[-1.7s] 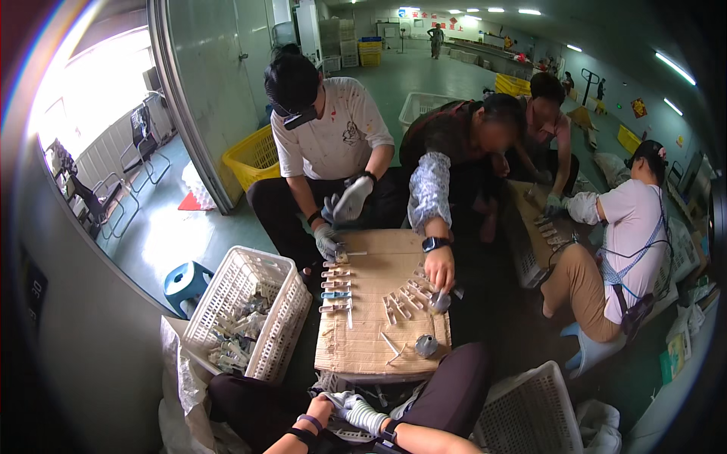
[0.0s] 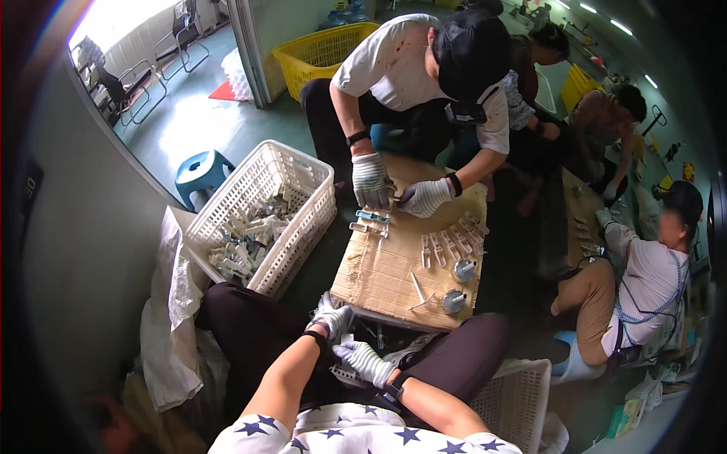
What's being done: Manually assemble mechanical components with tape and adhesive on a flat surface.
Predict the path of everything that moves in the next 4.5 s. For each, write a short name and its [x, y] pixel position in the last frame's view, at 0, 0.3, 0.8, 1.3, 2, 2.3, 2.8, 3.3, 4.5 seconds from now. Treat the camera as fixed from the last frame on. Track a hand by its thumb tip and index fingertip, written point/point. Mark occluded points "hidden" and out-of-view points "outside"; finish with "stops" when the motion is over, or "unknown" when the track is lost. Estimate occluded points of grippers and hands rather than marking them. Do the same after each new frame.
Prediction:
white tape roll: [346, 344] [348, 358] [349, 360] [345, 359] [348, 355] [350, 345] [347, 347] [350, 347] [345, 338]
left hand: [346, 304]/[325, 296] [333, 319]/[339, 325] [352, 348]/[365, 343] [356, 342]/[366, 336] [361, 341]/[366, 339] [363, 345]/[367, 332] [360, 349]/[364, 336] [356, 344]/[366, 343] [357, 340]/[365, 343]

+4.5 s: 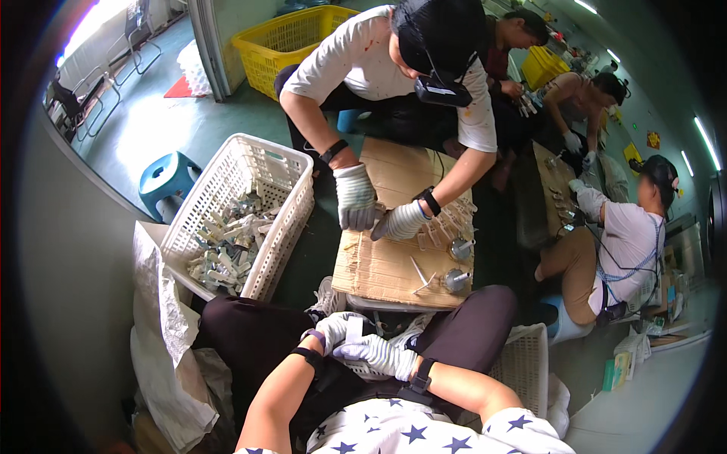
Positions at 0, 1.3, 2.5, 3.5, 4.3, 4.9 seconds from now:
white tape roll: [353, 334] [354, 331] [356, 343] [362, 345] [353, 350] [389, 295]
small white plastic pin: [423, 288] [423, 288] [404, 286] [369, 297] [374, 307] hidden
left hand: [364, 332]/[372, 334] [362, 319]/[366, 316] [367, 329]/[370, 329] [360, 334]/[369, 329] [355, 337]/[363, 333] [378, 284]/[384, 260]
right hand: [345, 353]/[337, 353] [461, 255]/[457, 241] [408, 288]/[408, 285] [369, 298]/[372, 297] [377, 309]/[375, 288] [386, 279]/[373, 279]

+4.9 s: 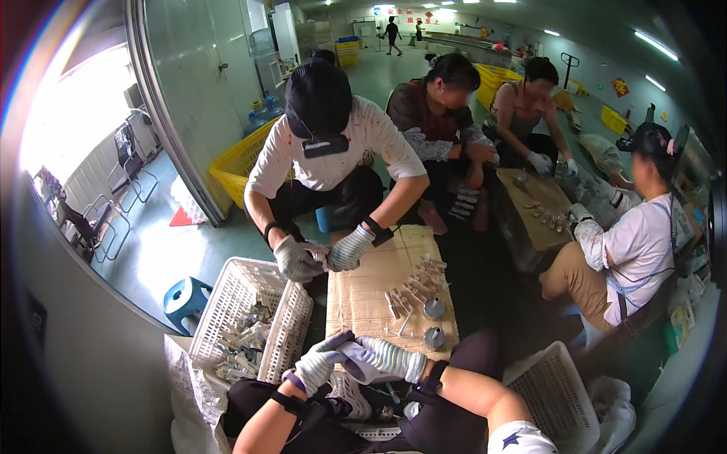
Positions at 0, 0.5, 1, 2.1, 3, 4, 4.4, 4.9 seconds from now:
white tape roll: [359, 363] [359, 337] [358, 340] [365, 314] [361, 315] [360, 315] [362, 314] [355, 332]
left hand: [345, 356]/[351, 337] [357, 306]/[349, 281] [337, 260]/[318, 249] [344, 254]/[320, 240] [341, 261]/[316, 245] [341, 260]/[314, 247] [344, 254]/[314, 249] [320, 285]/[321, 262]
right hand: [350, 350]/[344, 353] [360, 333]/[348, 335] [362, 366]/[348, 355] [363, 332]/[347, 326] [359, 333]/[345, 321] [358, 332]/[344, 317] [360, 330]/[345, 316] [356, 352]/[348, 348]

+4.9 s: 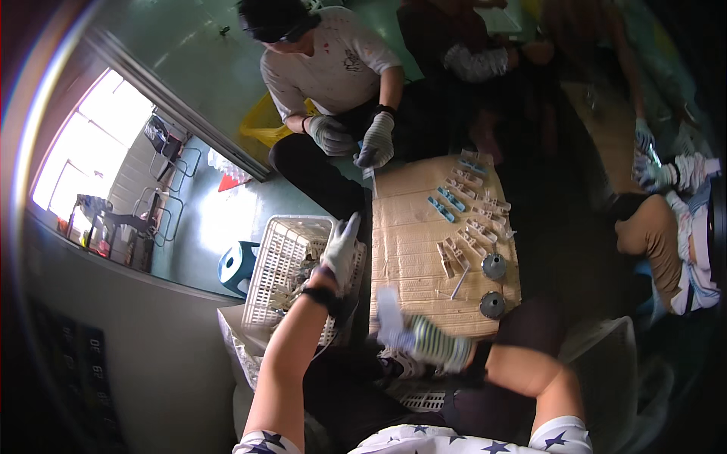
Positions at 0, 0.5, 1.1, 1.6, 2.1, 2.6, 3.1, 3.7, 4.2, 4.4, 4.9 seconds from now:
white tape roll: [389, 314] [394, 371] [400, 376] [413, 370] [414, 372] [417, 369] stops
strip of blue and beige clothespins: [459, 187] [459, 187] [459, 187] [459, 187] [459, 187] [390, 238] [382, 235] [381, 238] [378, 240] stops
left hand: [357, 244]/[356, 217] [373, 338]/[368, 318] [401, 361]/[418, 352] [408, 361]/[421, 347] [414, 365]/[423, 352] [414, 362]/[423, 350] stops
right hand: [387, 341]/[381, 332] [388, 366]/[381, 366] [398, 359]/[392, 359] [409, 354]/[403, 356] [415, 248]/[417, 211] [399, 273]/[399, 271] [391, 260]/[389, 260] [398, 264]/[398, 269] [402, 263]/[403, 267] [403, 265]/[409, 274] [404, 276]/[419, 276]

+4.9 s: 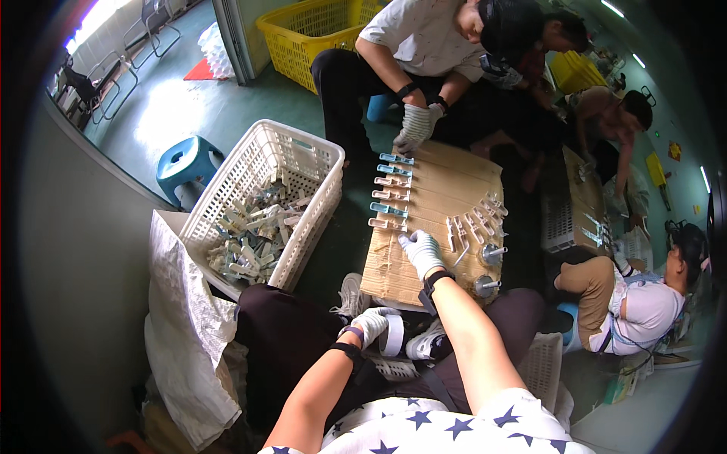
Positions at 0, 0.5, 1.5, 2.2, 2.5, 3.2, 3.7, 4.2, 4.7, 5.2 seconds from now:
left hand: [390, 322]/[402, 314] [391, 322]/[399, 309] [380, 314]/[383, 307] [387, 316]/[390, 312] [387, 317]/[389, 312] [389, 315]/[392, 311] [387, 319]/[390, 311] [389, 316]/[392, 311] stops
right hand: [401, 236]/[412, 241] [409, 274]/[410, 275] [408, 285]/[407, 279] [411, 285]/[410, 281] [411, 286]/[410, 281] [410, 285]/[408, 283] [412, 283]/[409, 287] [408, 288]/[409, 286] [408, 290]/[409, 285] [404, 242]/[404, 235]

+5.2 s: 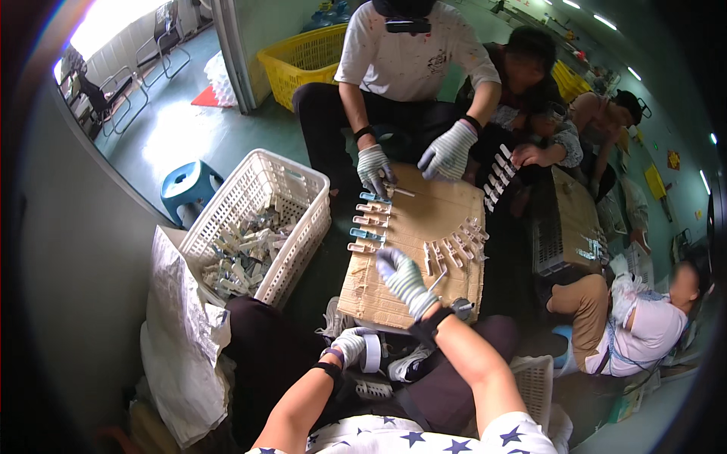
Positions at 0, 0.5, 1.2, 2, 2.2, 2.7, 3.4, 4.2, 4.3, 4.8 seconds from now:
white plastic rod: [437, 280] [437, 280] [429, 289] [419, 298] [412, 301] [395, 308] [392, 295] [423, 311] [420, 316] [417, 319]
right hand: [380, 265]/[380, 258] [426, 326]/[436, 310] [430, 287]/[430, 282] [411, 314]/[415, 307] [405, 325]/[408, 317] [397, 317]/[401, 310] [392, 301]/[395, 299] [424, 314]/[419, 311] [423, 319]/[418, 316] [424, 320]/[418, 318]

